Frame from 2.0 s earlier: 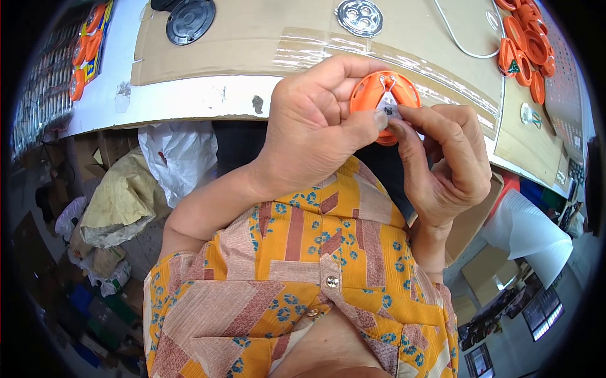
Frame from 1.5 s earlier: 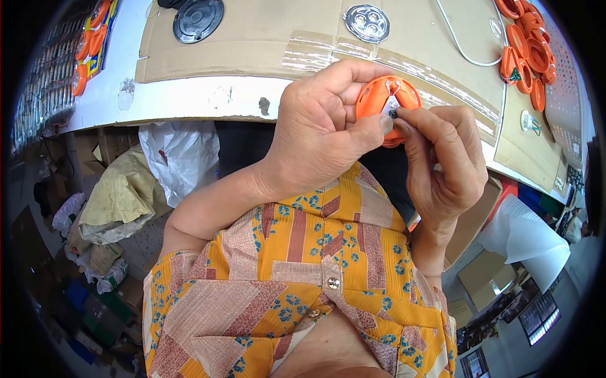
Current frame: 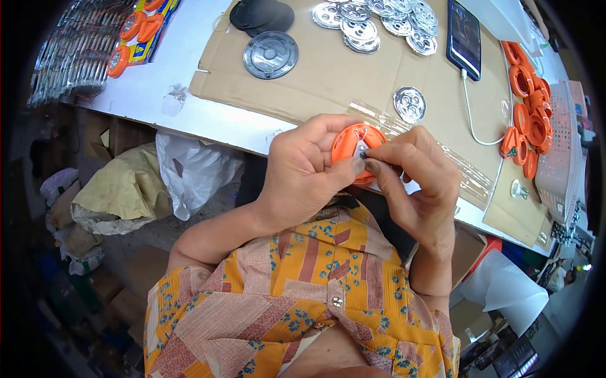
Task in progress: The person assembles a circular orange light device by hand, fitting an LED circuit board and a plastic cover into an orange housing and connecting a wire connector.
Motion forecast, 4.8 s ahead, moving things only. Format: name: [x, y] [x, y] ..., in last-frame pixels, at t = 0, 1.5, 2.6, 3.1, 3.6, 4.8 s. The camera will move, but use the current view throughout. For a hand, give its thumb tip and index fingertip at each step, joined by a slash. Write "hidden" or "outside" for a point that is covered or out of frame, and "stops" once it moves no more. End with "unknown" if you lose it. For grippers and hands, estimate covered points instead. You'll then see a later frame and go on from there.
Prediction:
chrome three-hole reflector: [409, 105] [386, 146] [383, 141] [383, 146] [380, 151] [374, 151]
right hand: [382, 165]/[387, 155] [383, 166]/[400, 133] [381, 168]/[401, 139] [382, 170]/[398, 127] [368, 170]/[397, 131] [366, 174]/[388, 133]

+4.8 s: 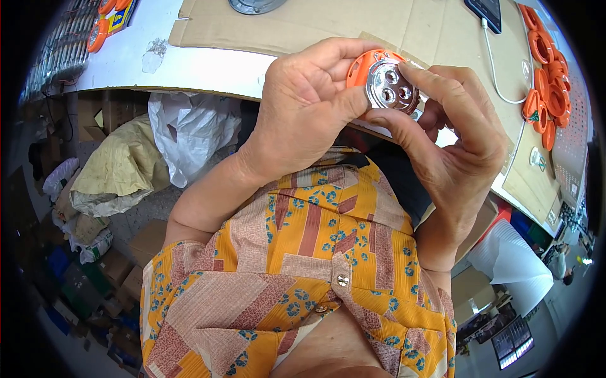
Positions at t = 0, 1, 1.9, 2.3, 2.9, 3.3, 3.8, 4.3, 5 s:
chrome three-hole reflector: [392, 89] [391, 87] [389, 85] [383, 86] [378, 84] [375, 86] [375, 85] [379, 80] [371, 81]
left hand: [383, 89]/[382, 46] [355, 73]/[376, 51] [354, 74]/[372, 45] [369, 75]/[374, 51] [362, 71]/[369, 44] [360, 71]/[370, 44] [358, 68]/[366, 40] [357, 64]/[365, 42] [364, 83]/[363, 43]
right hand: [382, 118]/[408, 68] [377, 114]/[405, 74] [375, 111]/[406, 69] [379, 120]/[403, 70] [374, 119]/[407, 66] [373, 117]/[403, 67] [384, 111]/[408, 61] [389, 105]/[413, 56] [379, 108]/[408, 55]

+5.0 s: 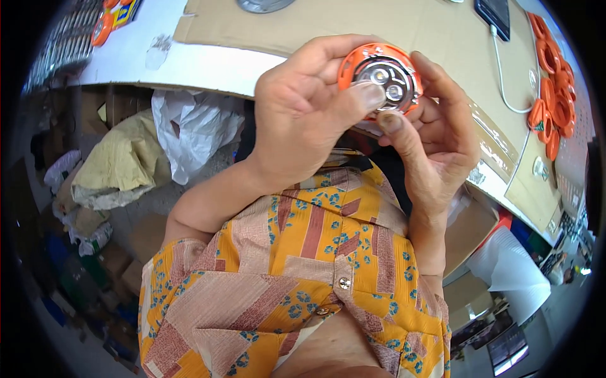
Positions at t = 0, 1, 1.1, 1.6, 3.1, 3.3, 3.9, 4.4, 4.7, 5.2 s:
round orange light housing: [380, 81] [380, 83] [379, 86] [380, 88] [382, 91] [381, 88] [374, 97] [394, 84] [394, 78] [402, 93]
chrome three-hole reflector: [383, 85] [381, 89] [379, 93] [381, 91] [388, 92] [387, 90] [373, 102] [390, 87] [390, 81] [401, 95]
clear plastic lens cover: [532, 80] [532, 80] [532, 80] [532, 80] [532, 80] [532, 80] [532, 80] [534, 85] [533, 82] [485, 100]
left hand: [377, 87]/[377, 46] [374, 92]/[370, 45] [372, 95]/[367, 47] [373, 91]/[370, 49] [363, 88]/[381, 57] [365, 92]/[379, 54] [369, 103]/[369, 61] [386, 86]/[394, 52] [390, 79]/[393, 46] [401, 91]/[404, 58]
right hand: [390, 114]/[421, 61] [405, 100]/[413, 69] [402, 97]/[409, 74] [441, 86]/[410, 77] [417, 89]/[406, 74] [414, 88]/[407, 71] [405, 111]/[402, 82] [536, 89]/[543, 79] [533, 83]/[537, 71] [491, 119]/[507, 79]

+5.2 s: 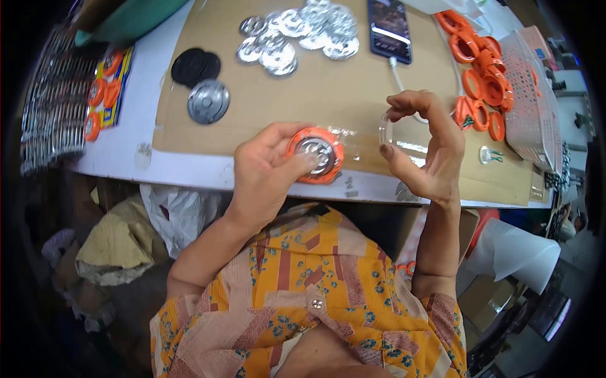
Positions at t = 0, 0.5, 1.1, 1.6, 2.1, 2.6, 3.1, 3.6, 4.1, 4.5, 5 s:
round orange light housing: [315, 155] [322, 155] [328, 171] [333, 176] [331, 161] [334, 161] [329, 160] [326, 160] stops
chrome three-hole reflector: [315, 157] [324, 156] [332, 176] [336, 179] [334, 162] [339, 160] [335, 161] [331, 160] stops
clear plastic lens cover: [386, 131] [353, 146] [356, 146] [370, 136] [363, 155] [348, 159] [339, 160] [333, 159] [333, 154] [330, 155] [328, 156]
left hand: [312, 155]/[313, 126] [320, 157]/[322, 131] [329, 170]/[334, 131] [335, 177]/[351, 148] [333, 163]/[333, 130] [328, 162]/[336, 130] [321, 163]/[331, 131] [310, 157]/[327, 130] [307, 154]/[325, 131] [326, 162]/[329, 131] [328, 160]/[322, 125]
right hand: [393, 145]/[398, 104] [360, 166]/[365, 126] [358, 162]/[369, 130] [369, 151]/[383, 119] [364, 173]/[374, 139] [357, 173]/[361, 133] [350, 173]/[343, 140] [344, 171]/[339, 142] [342, 169]/[340, 138] [339, 171]/[342, 132] [344, 173]/[368, 127]

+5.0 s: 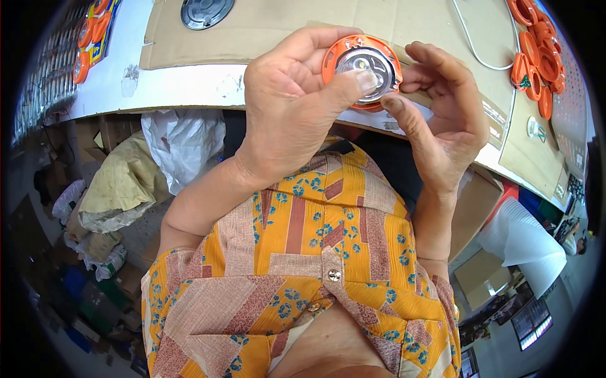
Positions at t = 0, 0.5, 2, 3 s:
round orange light housing: [362, 73] [371, 75] [378, 78] [374, 89]
chrome three-hole reflector: [365, 75] [374, 79] [383, 77] [374, 92]
clear plastic lens cover: [365, 75] [374, 79] [384, 77] [374, 92]
left hand: [366, 76]/[359, 35] [372, 79]/[365, 39] [389, 76]/[384, 39] [384, 98]/[377, 43]
right hand: [384, 100]/[422, 46] [401, 98]/[421, 55] [417, 94]/[428, 64] [405, 106]/[414, 80]

